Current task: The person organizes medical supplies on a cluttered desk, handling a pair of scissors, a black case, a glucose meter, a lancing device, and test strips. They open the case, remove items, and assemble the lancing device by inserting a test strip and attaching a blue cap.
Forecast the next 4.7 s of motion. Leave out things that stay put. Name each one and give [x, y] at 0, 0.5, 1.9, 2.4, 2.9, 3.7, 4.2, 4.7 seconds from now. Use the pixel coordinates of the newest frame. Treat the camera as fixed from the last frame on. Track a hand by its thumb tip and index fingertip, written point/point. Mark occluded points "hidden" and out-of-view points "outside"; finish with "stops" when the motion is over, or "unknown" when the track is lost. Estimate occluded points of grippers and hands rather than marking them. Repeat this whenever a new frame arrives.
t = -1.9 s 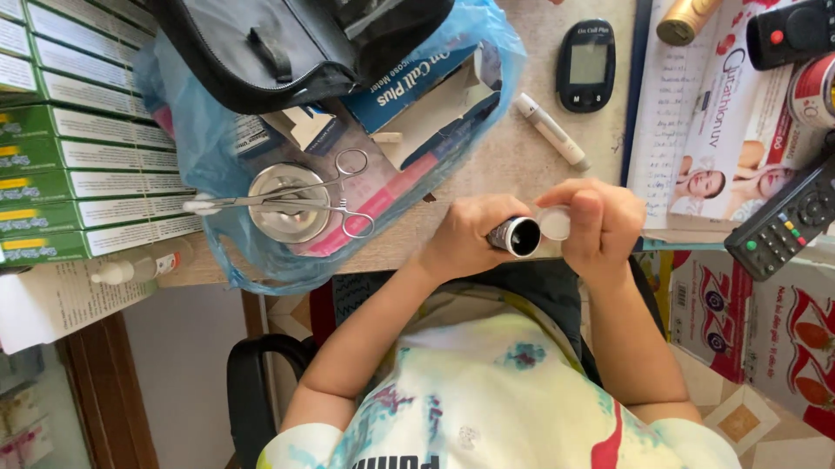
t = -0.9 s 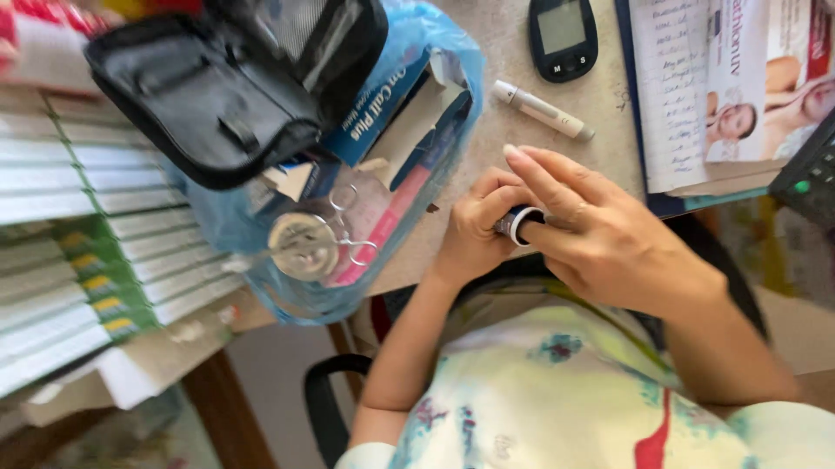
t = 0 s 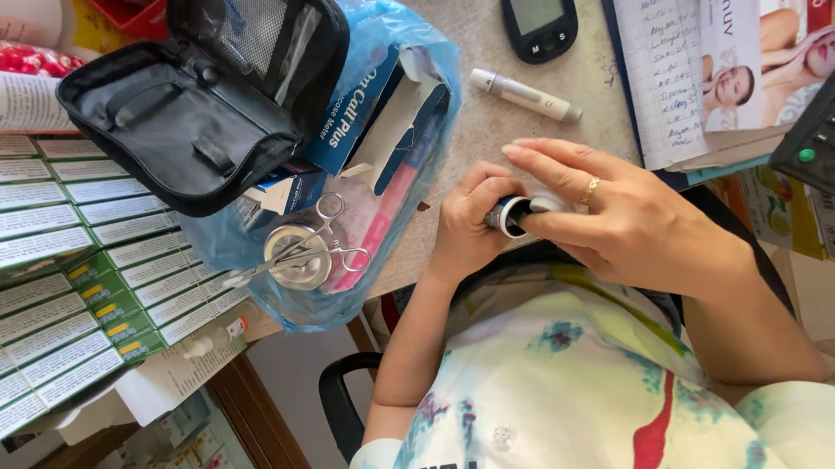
dark test strip vial with white cap: [510, 215] [508, 214] [495, 228] [492, 236] [453, 241] [468, 245] [553, 297] [501, 236]
small blue On Call test strip box: [287, 190] [287, 190] [287, 190] [287, 190] [270, 174] [181, 262] [461, 244] [457, 234]
left hand: [522, 214]/[520, 192] [522, 214]/[516, 191] [530, 243]/[504, 206] [280, 226]/[225, 220] [318, 198]/[248, 165] [272, 269]/[166, 266] [480, 284]/[446, 236] [491, 280]/[448, 230]
right hand: [553, 237]/[534, 222] [535, 221]/[538, 204] [500, 252]/[488, 185] [477, 251]/[468, 188] [446, 268]/[430, 199] [459, 270]/[449, 202] [528, 340]/[576, 239] [483, 280]/[511, 224]

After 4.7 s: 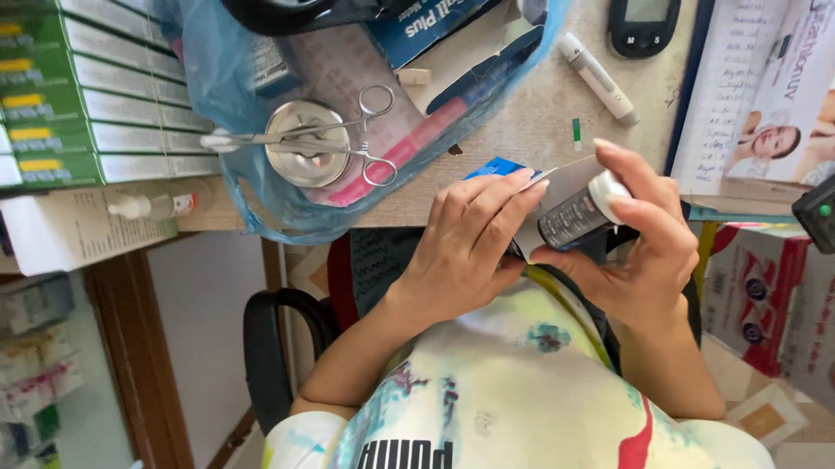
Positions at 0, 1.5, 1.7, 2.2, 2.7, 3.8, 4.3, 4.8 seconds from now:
dark test strip vial with white cap: [581, 212] hidden hidden hidden hidden hidden [534, 239] [526, 226]
small blue On Call test strip box: [522, 202] [536, 227] [527, 217] [520, 208] [522, 205] [534, 218] stops
left hand: [524, 261]/[532, 190] [528, 267]/[521, 217] [524, 260]/[503, 214] [527, 252]/[508, 178] [533, 253]/[530, 201] [528, 264]/[523, 230] [525, 261]/[505, 212] [514, 254]/[493, 195]
right hand: [529, 255]/[615, 198] [533, 264]/[563, 191] [532, 270]/[540, 210] [580, 253]/[561, 237] [543, 229]/[537, 191] [547, 272]/[545, 240] [543, 272]/[549, 261] [558, 252]/[547, 218]

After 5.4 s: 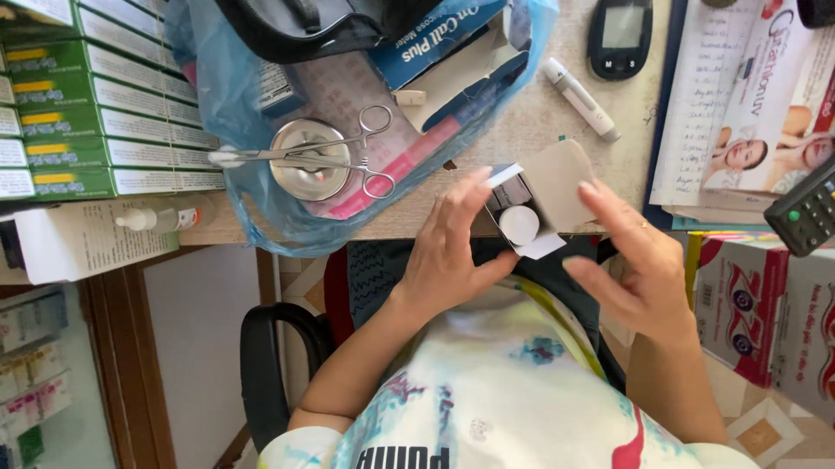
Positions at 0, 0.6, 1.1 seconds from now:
left hand: [513, 252]/[488, 190] [521, 258]/[488, 206] [524, 261]/[488, 207]
right hand: [567, 255]/[589, 193] [515, 258]/[519, 217] [508, 267]/[514, 218]

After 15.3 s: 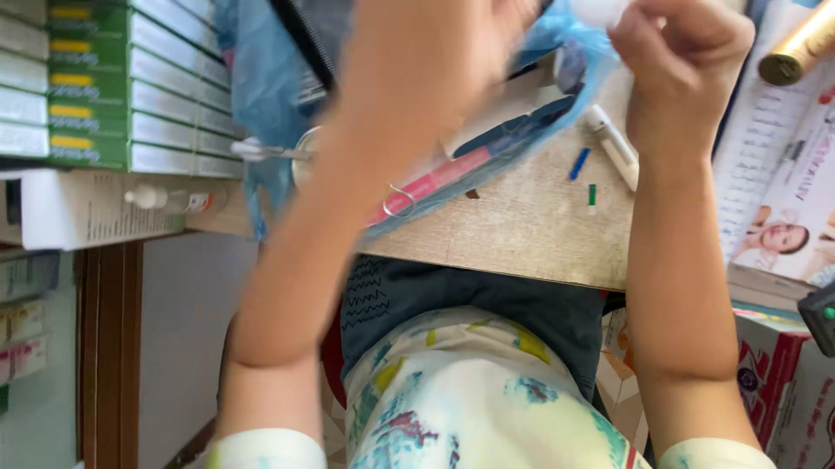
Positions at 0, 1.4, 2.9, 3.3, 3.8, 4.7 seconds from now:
black zippered case: [313, 46] [395, 42] stops
white cotton wad: [600, 10] [637, 59] [631, 61] [666, 55] [654, 63] [581, 57]
left hand: [565, 19]/outside [618, 75]/[614, 66] [624, 71]/[612, 73] [638, 79]/[638, 59] [641, 79]/[630, 76] [585, 63]/[559, 34]
right hand: [620, 29]/[632, 38] [655, 72]/[675, 62] [658, 72]/[660, 62] [691, 54]/[682, 53] [684, 66]/[672, 57] [701, 75]/[703, 69]

